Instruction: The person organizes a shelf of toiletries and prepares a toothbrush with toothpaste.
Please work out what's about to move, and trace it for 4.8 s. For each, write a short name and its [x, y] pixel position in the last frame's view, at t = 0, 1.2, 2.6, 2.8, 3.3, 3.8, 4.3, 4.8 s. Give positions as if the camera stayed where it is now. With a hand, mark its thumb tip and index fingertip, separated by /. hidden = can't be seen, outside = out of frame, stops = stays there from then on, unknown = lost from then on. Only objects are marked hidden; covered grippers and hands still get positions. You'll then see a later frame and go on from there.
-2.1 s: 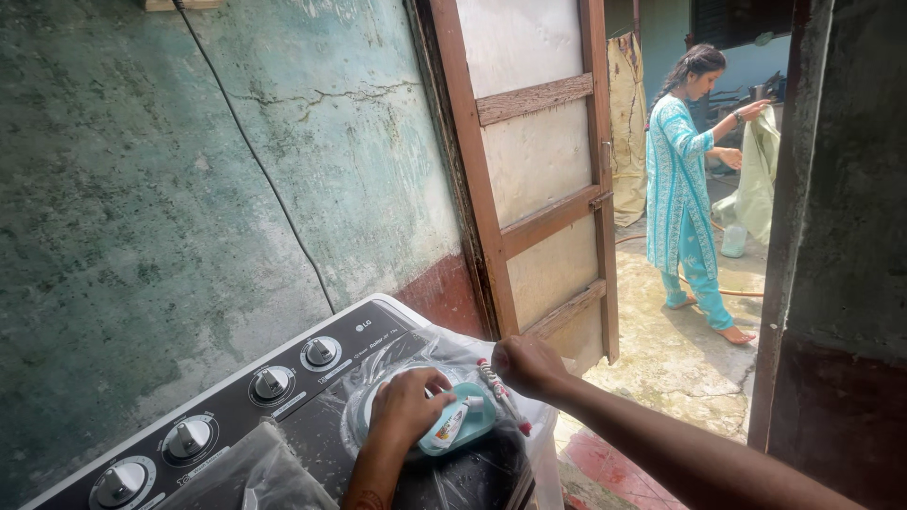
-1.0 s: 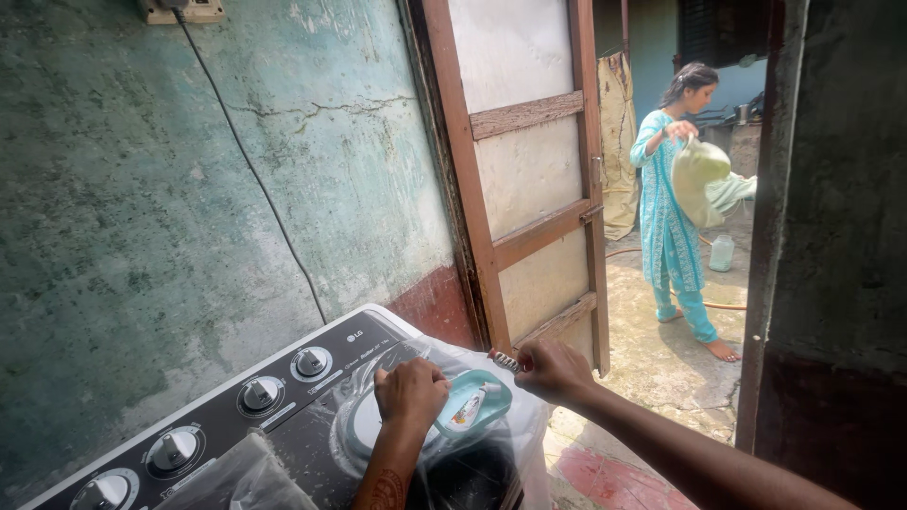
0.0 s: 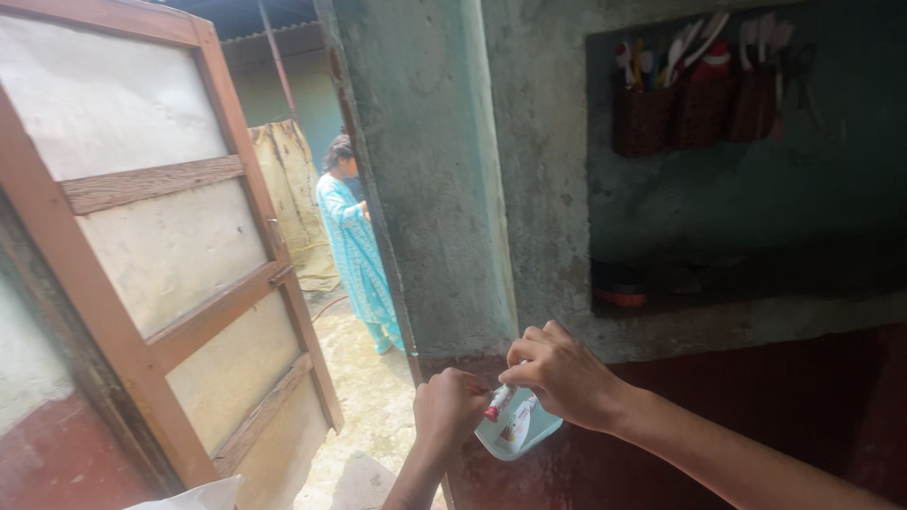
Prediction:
light blue plastic dish with small toothpaste tube: [519, 426] [649, 213] [671, 89] [667, 109] [635, 160] [676, 188] [679, 309] [741, 351]
red and white toothbrush: [505, 392] [724, 105] outside [824, 13] [777, 71] [706, 132] [683, 290] [730, 339]
left hand: [487, 394]/[487, 389] [595, 205]/[584, 215] [627, 76]/[610, 72] [625, 93]/[603, 89] [596, 147]/[585, 145] [632, 182]/[640, 179] [648, 292]/[653, 288] [701, 329]/[699, 331]
right hand: [528, 387]/[507, 385] [718, 131]/[701, 130] [822, 8]/[797, 11] [827, 31]/[798, 28] [783, 78]/[760, 80] [718, 136]/[712, 125] [693, 290]/[682, 285] [794, 318]/[785, 299]

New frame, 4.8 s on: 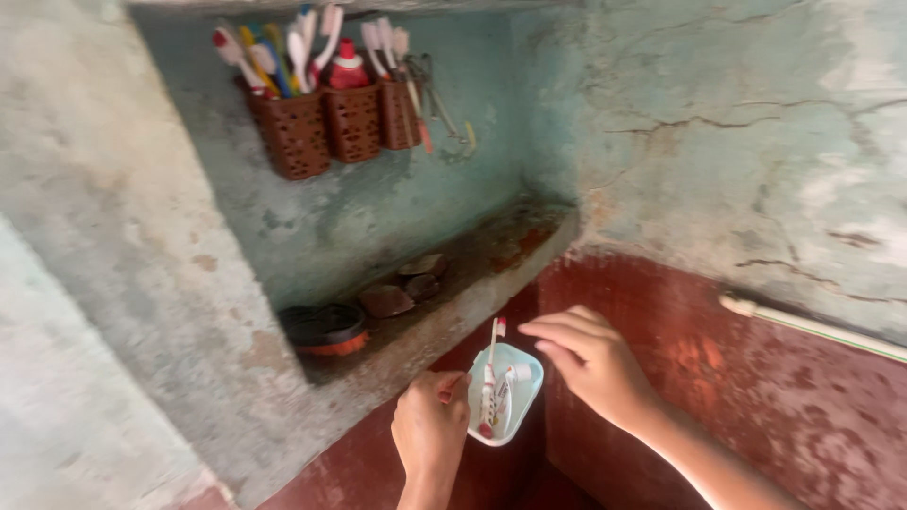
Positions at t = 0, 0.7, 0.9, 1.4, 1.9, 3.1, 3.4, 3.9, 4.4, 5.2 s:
light blue plastic dish with small toothpaste tube: [503, 392] [826, 394] [855, 391] [900, 411] outside outside outside outside outside outside
red and white toothbrush: [490, 382] [812, 380] [839, 377] [888, 395] [906, 411] outside outside outside outside outside
left hand: [462, 380]/[460, 380] [778, 372]/[764, 369] [804, 368]/[793, 365] [848, 382]/[838, 376] [866, 396]/[854, 391] outside outside outside outside outside
right hand: [541, 349]/[529, 330] outside outside outside outside outside outside outside outside outside

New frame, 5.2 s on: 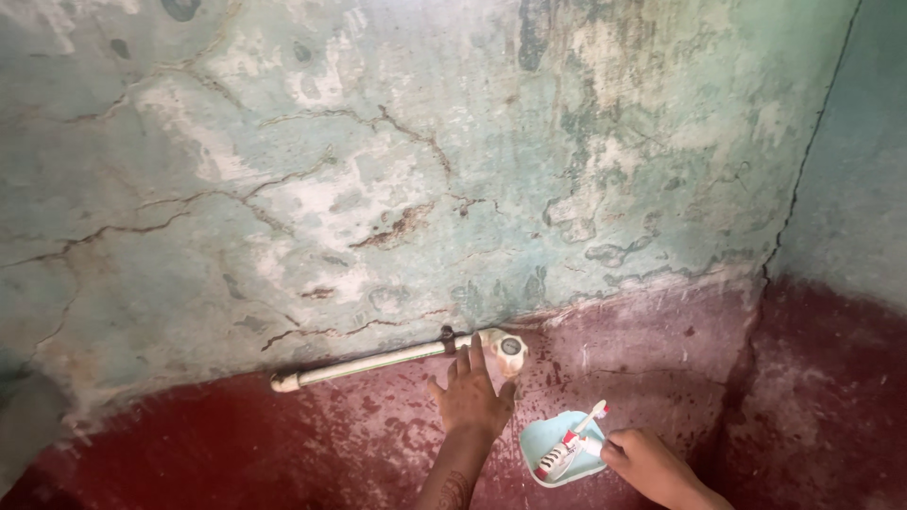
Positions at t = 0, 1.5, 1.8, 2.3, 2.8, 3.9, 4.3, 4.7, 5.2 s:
light blue plastic dish with small toothpaste tube: [563, 448] outside outside outside outside outside outside outside hidden
red and white toothbrush: [568, 442] outside outside outside outside outside outside hidden hidden
left hand: [514, 388]/[472, 336] outside outside outside outside outside outside unknown
right hand: [605, 450]/[622, 462] outside outside outside outside outside outside unknown

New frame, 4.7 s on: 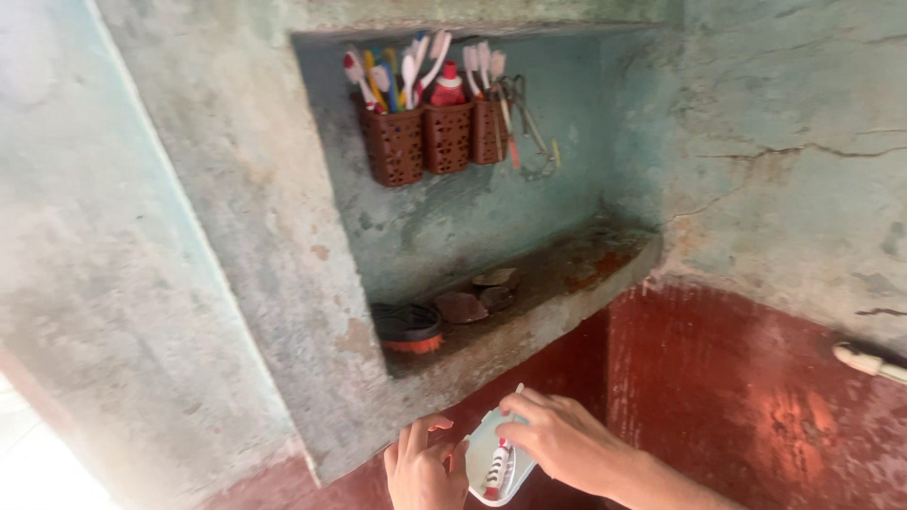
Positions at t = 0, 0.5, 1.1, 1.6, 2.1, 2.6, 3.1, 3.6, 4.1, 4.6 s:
light blue plastic dish with small toothpaste tube: [499, 458] outside [424, 489] [529, 428] [545, 391] [550, 360] [533, 320] [500, 328] [489, 337] [482, 319]
red and white toothbrush: [503, 446] outside [429, 471] [528, 416] [545, 381] [551, 350] [532, 310] [499, 318] [488, 327] [481, 308]
left hand: [462, 450]/[458, 447] outside/[369, 505] [372, 484]/[368, 499] [479, 418]/[474, 430] [499, 387]/[494, 396] [507, 356]/[503, 362] [501, 323]/[497, 333] [470, 337]/[458, 343] [456, 348]/[456, 355] [452, 336]/[450, 338]
right hand: [522, 443]/[508, 434] [447, 499]/[441, 485] [472, 483]/[455, 464] [589, 402]/[580, 371] [630, 394]/[625, 383] [592, 351]/[588, 351] [560, 305]/[560, 308] [524, 304]/[525, 310] [512, 308]/[512, 320] [513, 290]/[510, 297]

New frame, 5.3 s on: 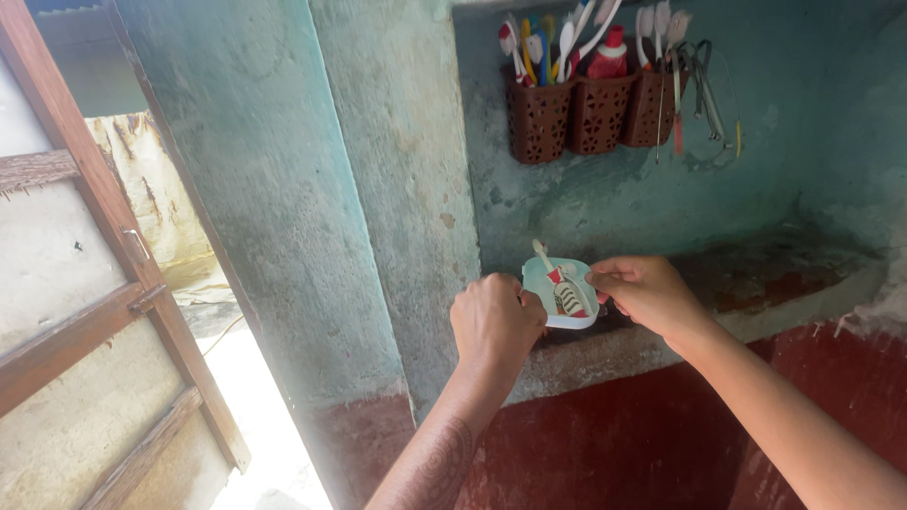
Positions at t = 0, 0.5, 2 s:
light blue plastic dish with small toothpaste tube: [561, 292] [564, 302] [503, 313]
red and white toothbrush: [558, 282] [566, 291] [504, 301]
left hand: [528, 307]/[521, 309] [524, 310]/[526, 314] [460, 320]/[460, 322]
right hand: [592, 278]/[585, 280] [621, 262]/[625, 263] [549, 315]/[545, 325]

